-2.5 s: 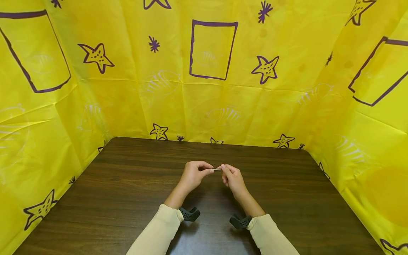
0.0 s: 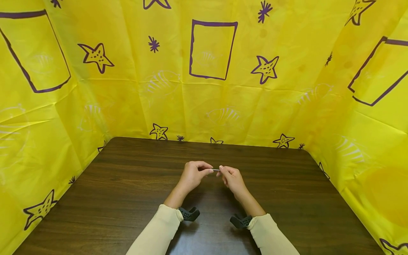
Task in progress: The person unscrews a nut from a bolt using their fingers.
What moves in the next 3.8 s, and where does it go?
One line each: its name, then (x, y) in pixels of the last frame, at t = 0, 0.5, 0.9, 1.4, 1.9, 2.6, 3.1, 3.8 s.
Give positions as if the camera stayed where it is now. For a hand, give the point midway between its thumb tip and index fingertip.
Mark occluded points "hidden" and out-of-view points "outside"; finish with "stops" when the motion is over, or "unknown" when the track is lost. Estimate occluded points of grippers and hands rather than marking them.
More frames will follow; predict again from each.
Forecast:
silver metal bolt: (215, 170) (214, 169) (214, 169) (213, 170) (211, 174) (210, 178) stops
small silver nut: (219, 170) (218, 169) (219, 169) (218, 170) (216, 176) (218, 179) stops
left hand: (210, 171) (210, 170) (210, 171) (208, 172) (207, 175) (206, 180) stops
right hand: (217, 173) (215, 171) (215, 171) (214, 173) (213, 179) stops

